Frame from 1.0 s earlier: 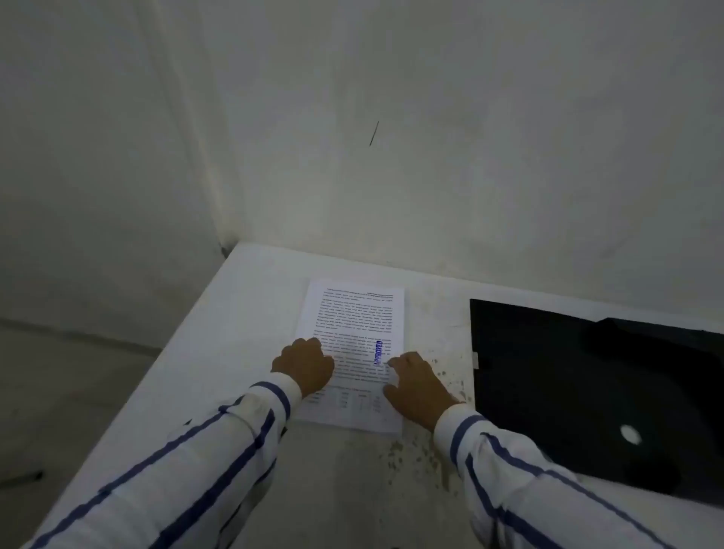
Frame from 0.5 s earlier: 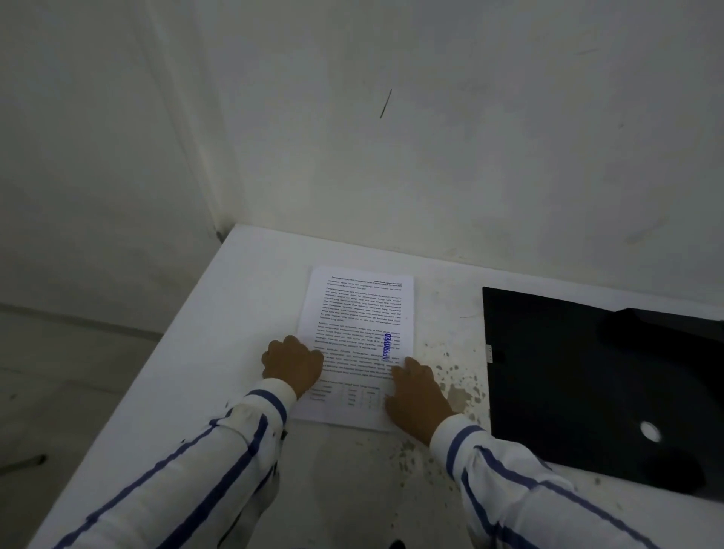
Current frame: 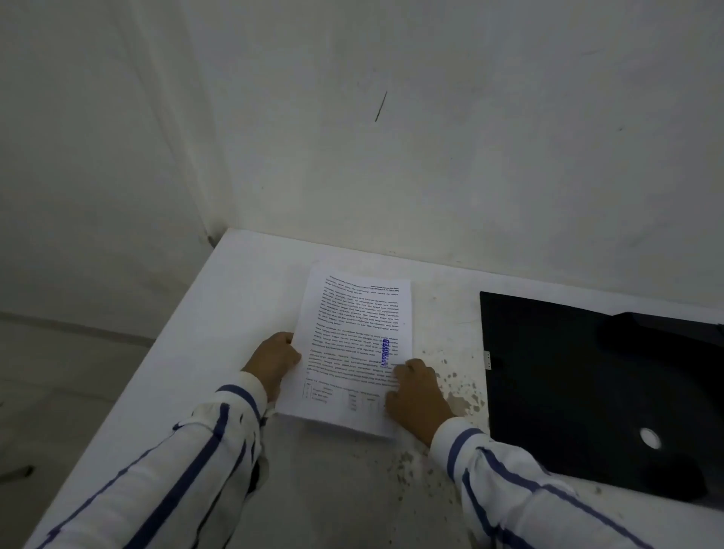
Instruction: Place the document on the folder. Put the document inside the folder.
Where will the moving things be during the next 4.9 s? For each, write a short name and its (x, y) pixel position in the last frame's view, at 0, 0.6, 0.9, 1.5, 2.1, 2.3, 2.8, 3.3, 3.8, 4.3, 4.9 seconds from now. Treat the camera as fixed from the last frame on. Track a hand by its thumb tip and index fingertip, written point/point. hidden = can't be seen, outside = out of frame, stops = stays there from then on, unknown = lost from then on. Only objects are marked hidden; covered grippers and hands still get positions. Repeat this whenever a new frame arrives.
white printed document with blue stamp: (352, 349) (366, 341) (425, 331) (588, 379) (589, 390) (581, 389) (592, 390) (645, 402) (697, 411) outside outside
left hand: (298, 354)/(309, 349) (309, 354)/(319, 344) (367, 342)/(378, 329) (526, 379)/(540, 371) (527, 394)/(545, 386) (526, 393)/(532, 380) (529, 394)/(532, 368) (579, 402)/(575, 378) (632, 417)/(622, 391) (667, 423)/(652, 395) (676, 423)/(666, 399)
right hand: (390, 383)/(395, 368) (417, 368)/(415, 353) (483, 364)/(482, 339) (656, 418)/(649, 391) (652, 424)/(645, 412) (677, 422)/(681, 391) (708, 454)/(701, 444) (714, 459)/(706, 448) outside outside outside

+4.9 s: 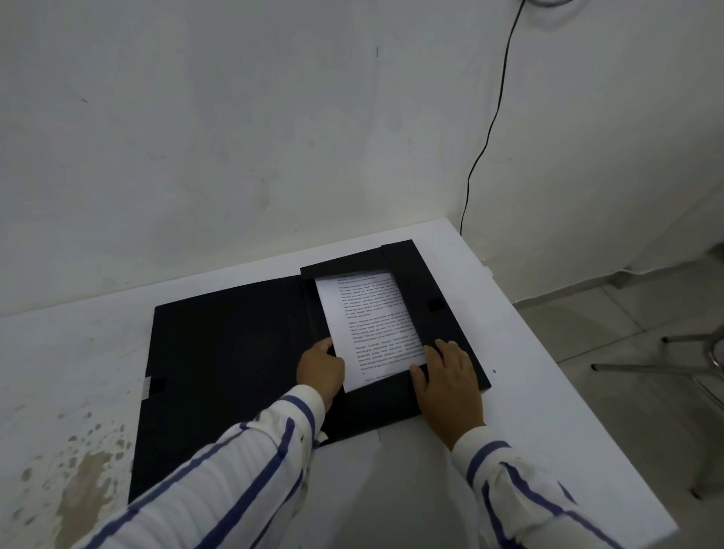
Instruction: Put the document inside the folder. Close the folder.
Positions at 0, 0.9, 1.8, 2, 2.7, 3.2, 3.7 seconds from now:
black box folder: (310, 357) (310, 357) (310, 357) (303, 359) (345, 336) (393, 327) (384, 330)
left hand: (336, 363)/(339, 339) (319, 369)/(314, 345) (151, 430)/(155, 438) (134, 420)/(137, 426) (303, 342)/(310, 298) (364, 366)/(342, 331) (364, 368)/(343, 336)
right hand: (415, 365)/(428, 350) (404, 366)/(416, 352) (251, 452)/(256, 409) (241, 450)/(252, 409) (318, 305)/(314, 272) (468, 339)/(463, 323) (444, 350)/(446, 323)

